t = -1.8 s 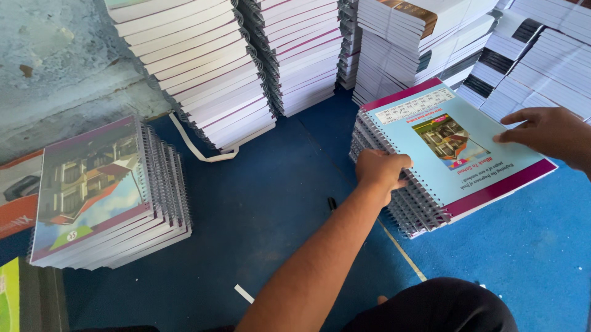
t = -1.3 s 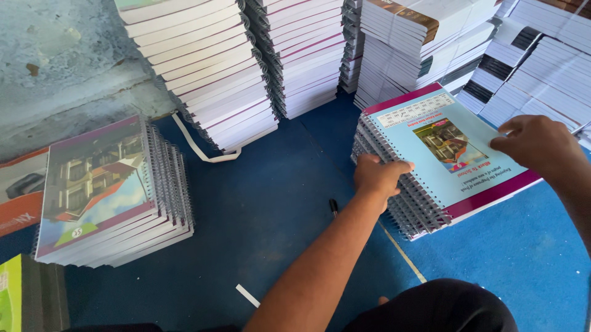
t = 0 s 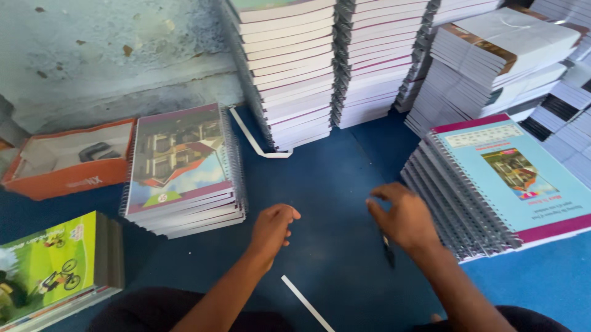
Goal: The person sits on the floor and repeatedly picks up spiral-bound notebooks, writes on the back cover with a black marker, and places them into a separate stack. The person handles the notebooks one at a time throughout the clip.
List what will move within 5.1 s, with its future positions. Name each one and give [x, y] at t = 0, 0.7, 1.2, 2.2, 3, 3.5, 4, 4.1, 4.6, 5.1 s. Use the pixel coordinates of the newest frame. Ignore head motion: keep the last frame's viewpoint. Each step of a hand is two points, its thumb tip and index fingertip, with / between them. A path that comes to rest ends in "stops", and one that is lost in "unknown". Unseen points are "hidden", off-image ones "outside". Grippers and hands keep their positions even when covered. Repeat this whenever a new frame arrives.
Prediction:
spiral notebook with house picture cover: [177, 159] [177, 159] [177, 159] [169, 157] [201, 167] [220, 169] [297, 183] [312, 187] [338, 210] [343, 217]
left hand: [289, 214]/[298, 221] [285, 202]/[289, 205] [250, 178]/[252, 178] [177, 164]/[177, 160] [191, 183]/[172, 175] [199, 182]/[183, 172] [224, 193]/[239, 165] [238, 194]/[260, 164] [296, 224]/[306, 204] [301, 220]/[304, 210]
right hand: [370, 203]/[374, 192] [347, 228]/[349, 217] [309, 232]/[315, 217] [216, 173]/[224, 178] [235, 178]/[236, 182] [255, 188]/[257, 177] [339, 207]/[335, 193] [356, 211]/[351, 198] [389, 226]/[376, 216] [413, 188]/[386, 227]

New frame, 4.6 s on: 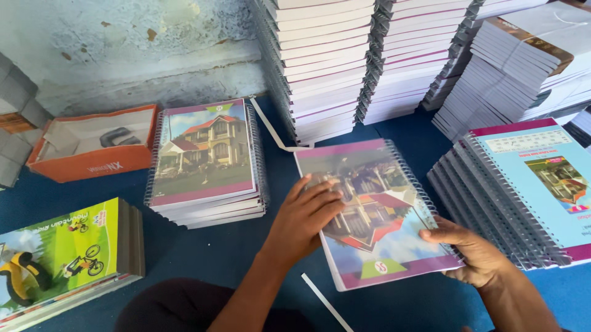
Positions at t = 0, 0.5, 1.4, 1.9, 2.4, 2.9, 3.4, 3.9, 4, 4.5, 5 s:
spiral notebook with house picture cover: [373, 212] [378, 219] [341, 211] [340, 225] stops
black marker: [396, 229] [396, 229] [396, 229] [396, 229] [396, 229] [410, 243] [412, 223] [388, 245] [386, 247] [374, 254] [374, 255]
left hand: [330, 224]/[343, 205] [338, 221]/[343, 211] [318, 196]/[312, 188] [319, 209]/[312, 208] [317, 225]/[309, 215] [319, 224]/[308, 217] [322, 228]/[302, 216] stops
right hand: [425, 232]/[408, 220] [453, 193]/[418, 231] [376, 230]/[380, 212] [374, 239]/[385, 223] [395, 232]/[401, 221] [406, 250]/[419, 257] [408, 231]/[411, 231] [380, 241]/[375, 243] [381, 245]/[369, 241] [358, 260]/[354, 253] [358, 260]/[354, 255]

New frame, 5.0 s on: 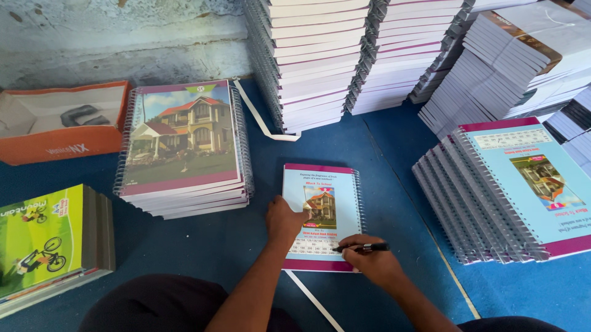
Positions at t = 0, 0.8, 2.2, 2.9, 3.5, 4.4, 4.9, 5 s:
spiral notebook with house picture cover: [322, 217] [322, 217] [324, 218] [335, 192] [364, 188] [559, 145] outside [587, 177]
black marker: [361, 247] [379, 228] [396, 261] stops
left hand: [309, 215]/[284, 204] [309, 215]/[284, 204] [306, 204]/[293, 197] [317, 179]/[304, 167] [337, 172]/[325, 155] [509, 113]/[498, 113] [558, 146]/[552, 143] [556, 154]/[548, 150]
right hand: [344, 252]/[340, 246] [366, 222]/[362, 231] [360, 235]/[373, 232] [380, 204]/[372, 211] [415, 194]/[410, 181] outside outside outside

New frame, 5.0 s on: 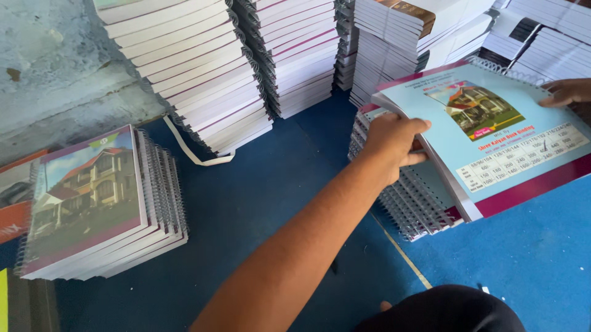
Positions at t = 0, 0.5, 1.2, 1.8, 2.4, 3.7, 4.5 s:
spiral notebook with house picture cover: [489, 131] [469, 142] [464, 142] [461, 141] [430, 139] stops
left hand: [427, 123]/[426, 120] [424, 140]/[415, 142] [417, 146]/[400, 146] [409, 147]/[394, 138] [361, 162]/[367, 161] [238, 227]/[235, 225] [43, 204]/[16, 196]
right hand: [530, 95]/[527, 90] [521, 121]/[510, 109] [500, 128]/[510, 109] [497, 131]/[509, 112] [425, 107]/[428, 93] [287, 233]/[288, 224] [284, 236]/[284, 226]

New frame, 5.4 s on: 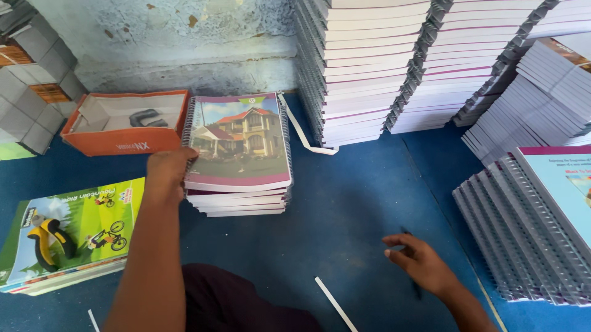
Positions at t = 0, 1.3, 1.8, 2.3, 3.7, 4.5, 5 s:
spiral notebook with house picture cover: [236, 141] [273, 149] [305, 150] [367, 170] [406, 207] [366, 221] [364, 245]
left hand: [195, 151]/[196, 154] [269, 166]/[263, 156] [289, 162]/[293, 163] [347, 205]/[329, 206] [370, 222]/[379, 207] [344, 208]/[343, 199] [339, 230]/[337, 224]
right hand: [388, 252]/[385, 243] [320, 164]/[308, 170] [336, 175]/[334, 168] [407, 199]/[400, 189] [471, 206]/[420, 217] [398, 251]/[402, 237] [393, 266]/[396, 255]

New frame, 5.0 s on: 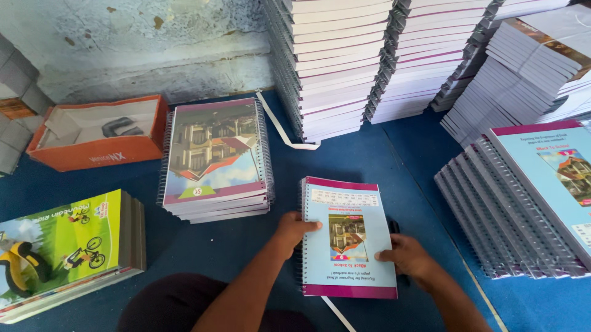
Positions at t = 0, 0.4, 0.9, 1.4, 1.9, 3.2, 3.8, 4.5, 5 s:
black marker: [394, 231] [394, 231] [402, 251] [409, 226] [371, 211] [351, 203] [353, 202] [400, 216] [407, 231]
left hand: [321, 224]/[319, 219] [316, 231]/[312, 227] [312, 231]/[296, 220] [310, 230]/[308, 210] [308, 233]/[307, 218] [308, 234]/[306, 217] [308, 234]/[305, 214] [308, 234]/[306, 216] [316, 236]/[293, 222]
right hand: [376, 255]/[380, 244] [378, 256]/[387, 243] [398, 257]/[411, 262] [405, 236]/[413, 242] [360, 206]/[359, 205] [337, 203]/[334, 198] [341, 203]/[339, 197] [386, 211]/[399, 220] [396, 236]/[412, 235]

